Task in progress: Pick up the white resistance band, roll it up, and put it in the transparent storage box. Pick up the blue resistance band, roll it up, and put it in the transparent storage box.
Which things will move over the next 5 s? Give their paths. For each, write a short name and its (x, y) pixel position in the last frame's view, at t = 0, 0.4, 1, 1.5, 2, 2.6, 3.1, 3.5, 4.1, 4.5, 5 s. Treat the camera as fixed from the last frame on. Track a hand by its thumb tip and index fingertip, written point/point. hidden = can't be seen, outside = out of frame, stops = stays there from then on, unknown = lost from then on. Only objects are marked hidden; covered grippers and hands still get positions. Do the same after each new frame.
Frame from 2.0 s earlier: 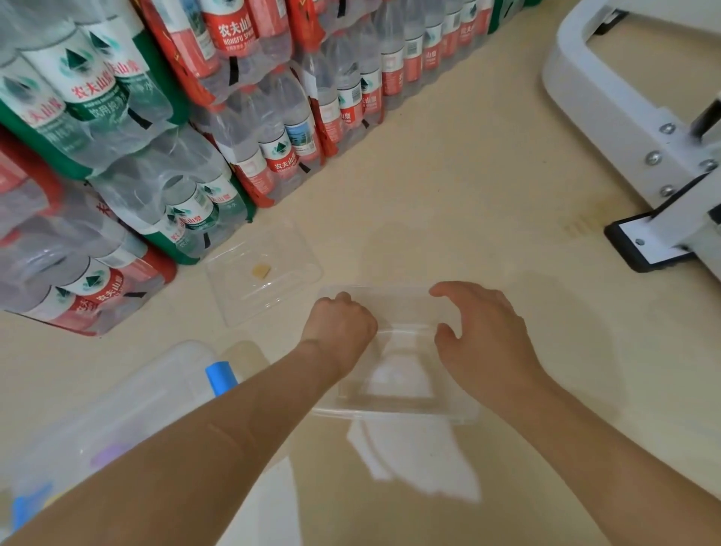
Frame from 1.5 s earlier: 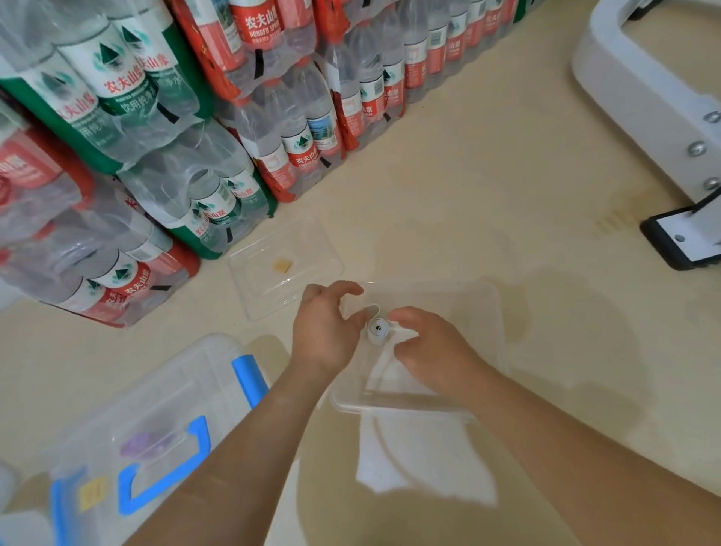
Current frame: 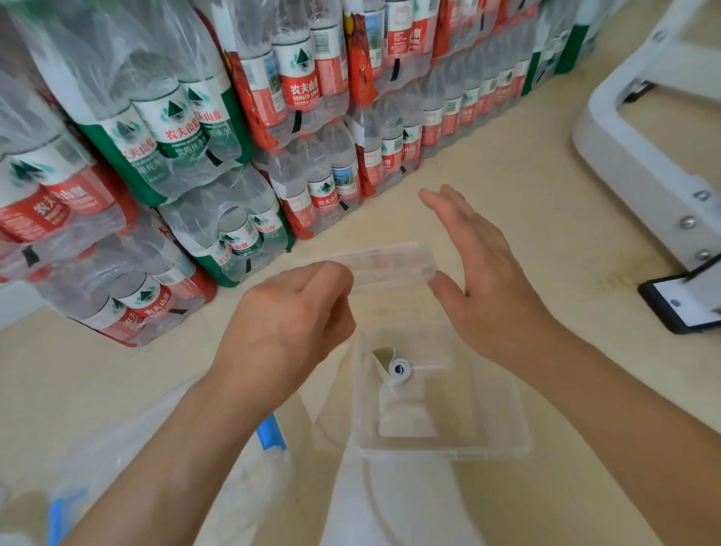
transparent lid with yellow sticker: (356, 267) (412, 328) (427, 378) (430, 382) (430, 382) (427, 381) (418, 375) stops
left hand: (327, 305)/(331, 295) (328, 305)/(311, 270) (356, 357)/(352, 344) (362, 368)/(356, 355) (361, 371)/(358, 372) (364, 440)/(357, 420) (420, 391)/(387, 331) (412, 393)/(385, 337) outside/(55, 489) unknown
right hand: (429, 266)/(417, 194) (505, 310)/(495, 288) (498, 344)/(503, 333) (495, 350)/(500, 344) (490, 354)/(503, 356) (517, 449)/(509, 405) (452, 375)/(476, 321) (454, 382)/(470, 327) (319, 413)/(317, 316) unknown

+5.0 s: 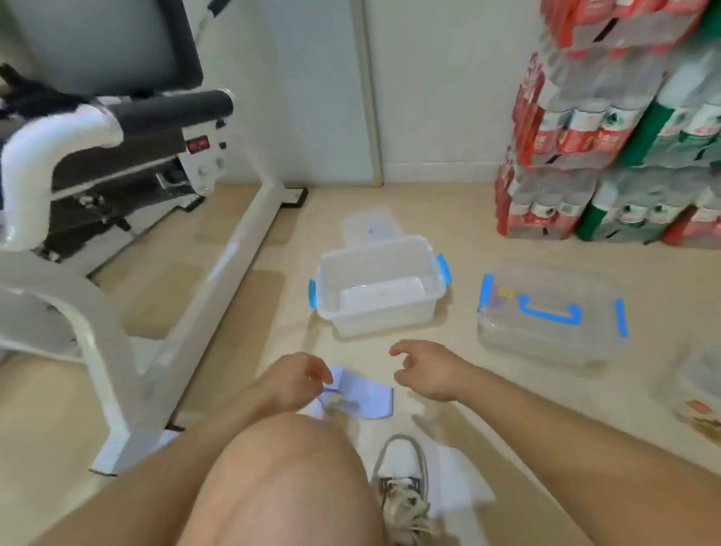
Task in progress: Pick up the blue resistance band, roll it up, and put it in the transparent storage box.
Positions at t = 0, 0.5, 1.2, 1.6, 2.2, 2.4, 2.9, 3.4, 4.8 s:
light blue resistance band: (357, 395) (357, 387) (362, 207) (595, 203) (654, 127) (610, 104) (574, 133) (588, 149) (474, 227)
left hand: (313, 385)/(331, 385) (341, 399)/(341, 389) (352, 148)/(335, 81) (594, 244)/(604, 215) (502, 178)/(491, 151) (408, 212)/(417, 194) (430, 192)/(429, 149) (422, 197)/(430, 206) (322, 249)/(332, 247)
right hand: (399, 375)/(390, 352) (389, 398)/(386, 378) (359, 164)/(349, 187) (686, 1)/(652, 80) outside outside outside/(699, 63) outside (585, 159)/(584, 132)

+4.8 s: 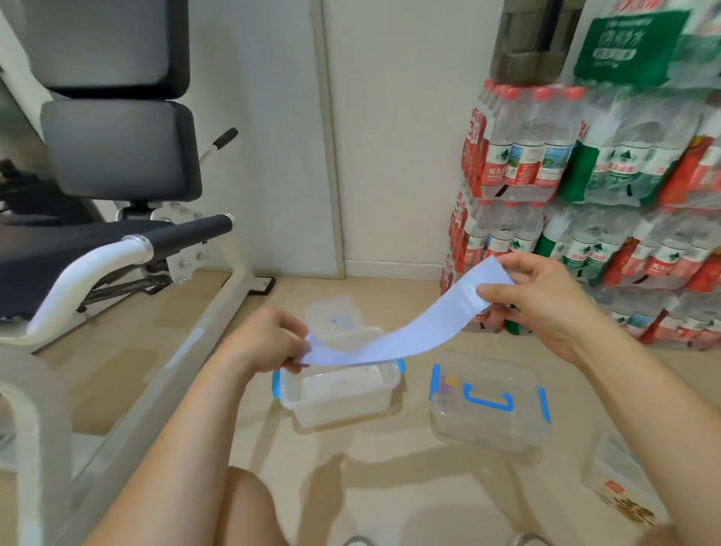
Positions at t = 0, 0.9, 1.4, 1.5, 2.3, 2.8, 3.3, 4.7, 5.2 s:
light blue resistance band: (415, 334) (413, 354) (414, 337) (412, 339) (411, 336) (418, 358) (412, 343) (410, 342) (406, 352)
left hand: (301, 346)/(309, 344) (399, 274)/(409, 278) (401, 284)/(405, 274) (399, 287)/(404, 277) (405, 288)/(405, 280) (404, 293)/(408, 283) (397, 286)/(404, 275) (404, 301)/(403, 283) (399, 286)/(399, 278)
right hand: (481, 293)/(479, 275) (425, 286)/(416, 284) (424, 284)/(418, 279) (423, 286)/(417, 281) (418, 285)/(415, 278) (419, 290)/(413, 285) (416, 286)/(411, 278) (416, 289)/(412, 280) (419, 288)/(412, 287)

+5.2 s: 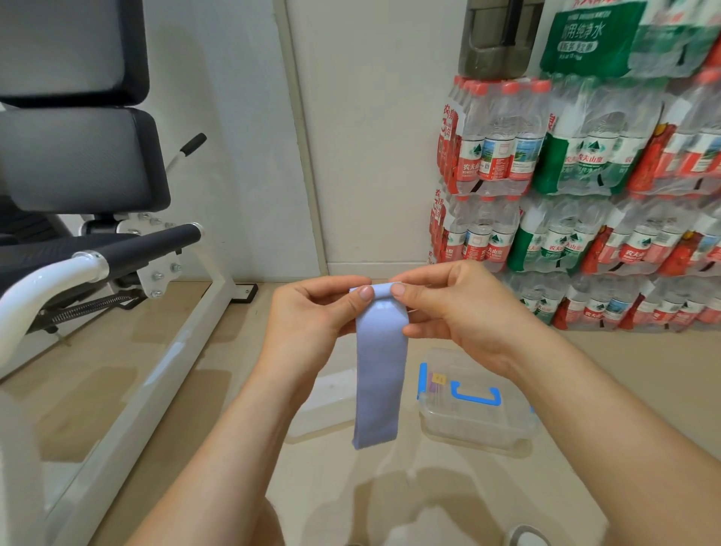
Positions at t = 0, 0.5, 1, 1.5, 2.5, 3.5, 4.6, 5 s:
light blue resistance band: (381, 358) (386, 346) (392, 344) (386, 348) (388, 346) (406, 354) (411, 369) (393, 323)
left hand: (371, 290)/(370, 282) (367, 292)/(381, 286) (366, 300)/(368, 284) (374, 292)/(378, 286) (377, 303)/(372, 287) (400, 371)/(375, 298) (382, 391)/(388, 305) (377, 292)/(377, 293)
right hand: (391, 290)/(384, 290) (396, 285)/(389, 275) (390, 292)/(381, 282) (388, 292)/(386, 282) (387, 291)/(382, 280) (397, 307)/(384, 280) (384, 326)/(379, 307) (394, 294)/(393, 276)

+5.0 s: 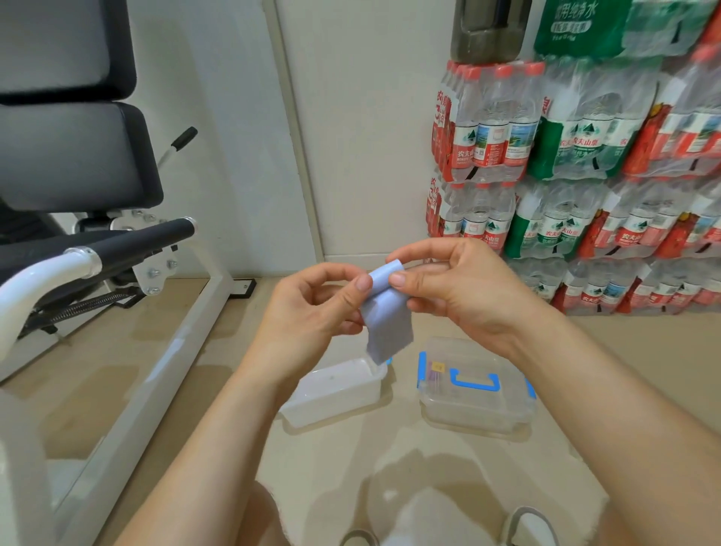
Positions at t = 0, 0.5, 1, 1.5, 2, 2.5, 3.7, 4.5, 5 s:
light blue resistance band: (388, 310) (381, 323) (374, 324) (381, 322) (402, 341) (404, 344) (383, 325) (392, 325) (392, 319)
left hand: (370, 279)/(371, 281) (364, 288)/(361, 276) (358, 282)/(360, 271) (359, 291)/(365, 262) (390, 353)/(409, 267) (393, 362)/(407, 281) (378, 299)/(376, 278) (388, 294)/(386, 278) (391, 283)/(383, 272)
right hand: (388, 281)/(386, 263) (384, 276)/(373, 279) (385, 292)/(381, 270) (385, 297)/(382, 275) (390, 297)/(389, 274) (395, 295)/(382, 273) (386, 286)/(383, 284) (389, 302)/(381, 284) (385, 289)/(378, 284)

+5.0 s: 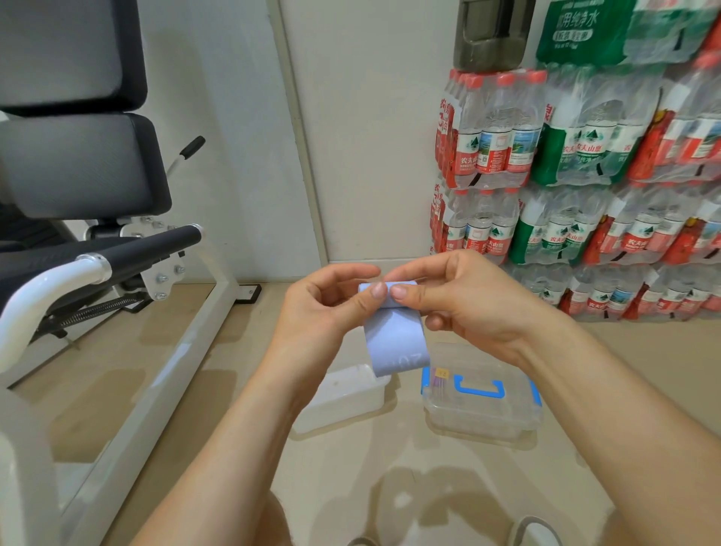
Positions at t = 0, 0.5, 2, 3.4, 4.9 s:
light blue resistance band: (393, 324) (405, 325) (410, 317) (387, 296) (391, 281)
left hand: (392, 289)/(384, 278) (406, 336)/(404, 268) (410, 360)/(420, 281) (390, 327)/(389, 269) (375, 289)/(380, 276)
right hand: (386, 295)/(379, 289) (393, 310)/(386, 285) (403, 320)/(394, 316) (384, 302)/(384, 271) (388, 290)/(390, 259)

